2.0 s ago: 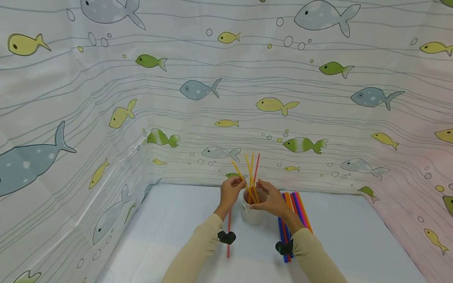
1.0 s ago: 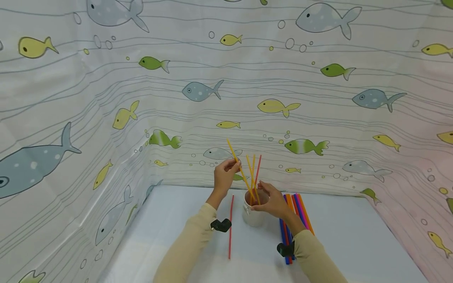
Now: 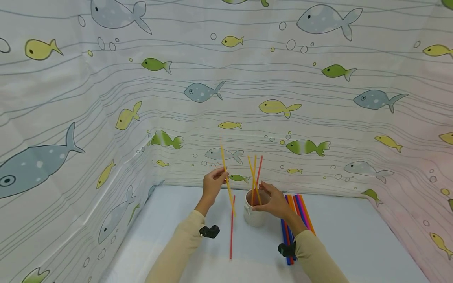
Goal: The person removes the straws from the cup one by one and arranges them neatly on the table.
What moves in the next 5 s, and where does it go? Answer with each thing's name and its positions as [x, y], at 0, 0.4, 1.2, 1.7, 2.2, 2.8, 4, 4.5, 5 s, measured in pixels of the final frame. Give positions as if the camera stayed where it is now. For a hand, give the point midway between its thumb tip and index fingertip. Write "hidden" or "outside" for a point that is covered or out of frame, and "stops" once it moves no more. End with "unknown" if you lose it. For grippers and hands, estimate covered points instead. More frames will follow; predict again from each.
yellow straw: [228, 181] [225, 197] [222, 215] [225, 221] [226, 223] [227, 224] [230, 227] stops
left hand: [224, 171] [219, 182] [218, 201] [221, 207] [223, 210] [224, 212] [223, 202] [234, 187] [244, 184]

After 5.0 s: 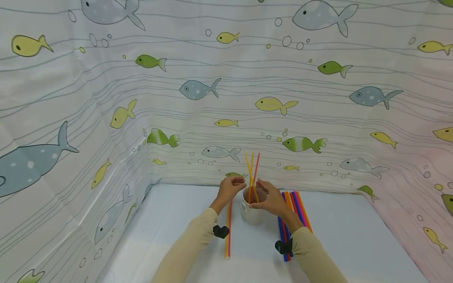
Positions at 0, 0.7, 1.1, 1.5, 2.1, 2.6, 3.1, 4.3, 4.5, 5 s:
yellow straw: [251, 179] [251, 179] [251, 179] [251, 178] [244, 169] [233, 160] [223, 165] [223, 211] [223, 213] [223, 217]
left hand: [241, 182] [248, 181] [247, 180] [246, 178] [240, 164] [228, 150] [218, 161] [220, 202] [221, 205] [220, 208]

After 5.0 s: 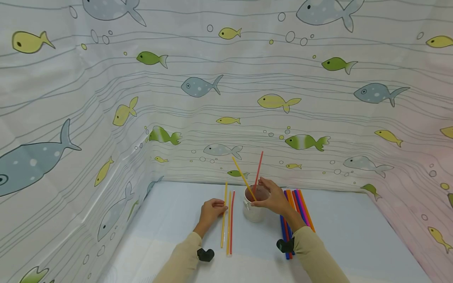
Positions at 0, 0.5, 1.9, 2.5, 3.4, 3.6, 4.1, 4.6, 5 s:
left hand: [221, 206] [221, 208] [222, 198] [233, 183] [241, 180] [242, 181] [243, 180] [241, 176] [240, 169]

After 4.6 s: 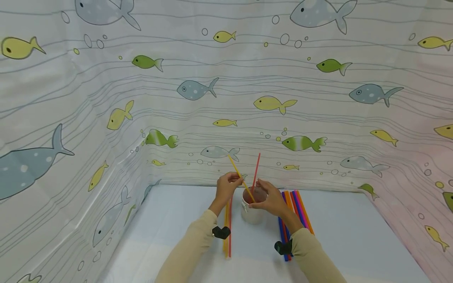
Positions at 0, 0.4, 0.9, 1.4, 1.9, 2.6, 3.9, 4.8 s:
yellow straw: [242, 180] [243, 176] [235, 169] [227, 163] [215, 168] [210, 180] [218, 208] [221, 216]
left hand: [239, 178] [237, 171] [229, 164] [220, 157] [208, 163] [205, 172] [215, 198] [218, 206]

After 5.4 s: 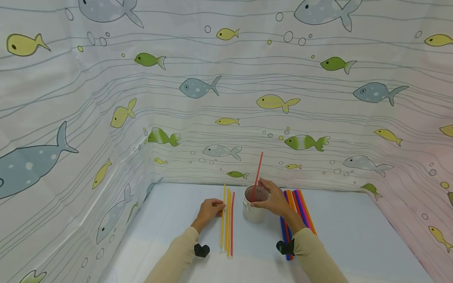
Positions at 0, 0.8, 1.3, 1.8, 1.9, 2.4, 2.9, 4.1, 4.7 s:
red straw: [257, 178] [257, 178] [257, 178] [257, 178] [257, 178] [257, 178] [257, 178] [257, 177] [251, 165]
left hand: [220, 206] [217, 204] [220, 199] [231, 187] [233, 185] [243, 180] [250, 178] [253, 177] [248, 161]

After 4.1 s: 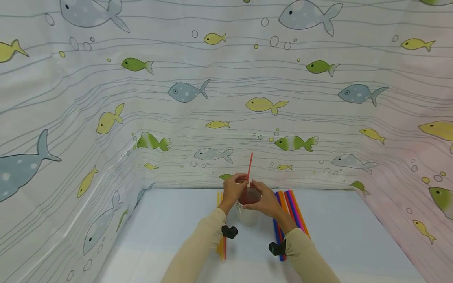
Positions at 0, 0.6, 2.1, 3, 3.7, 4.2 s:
red straw: [248, 178] [242, 167] [214, 196] [214, 214] [214, 219] [214, 220]
left hand: [244, 179] [239, 163] [211, 189] [211, 205] [211, 210] [211, 210]

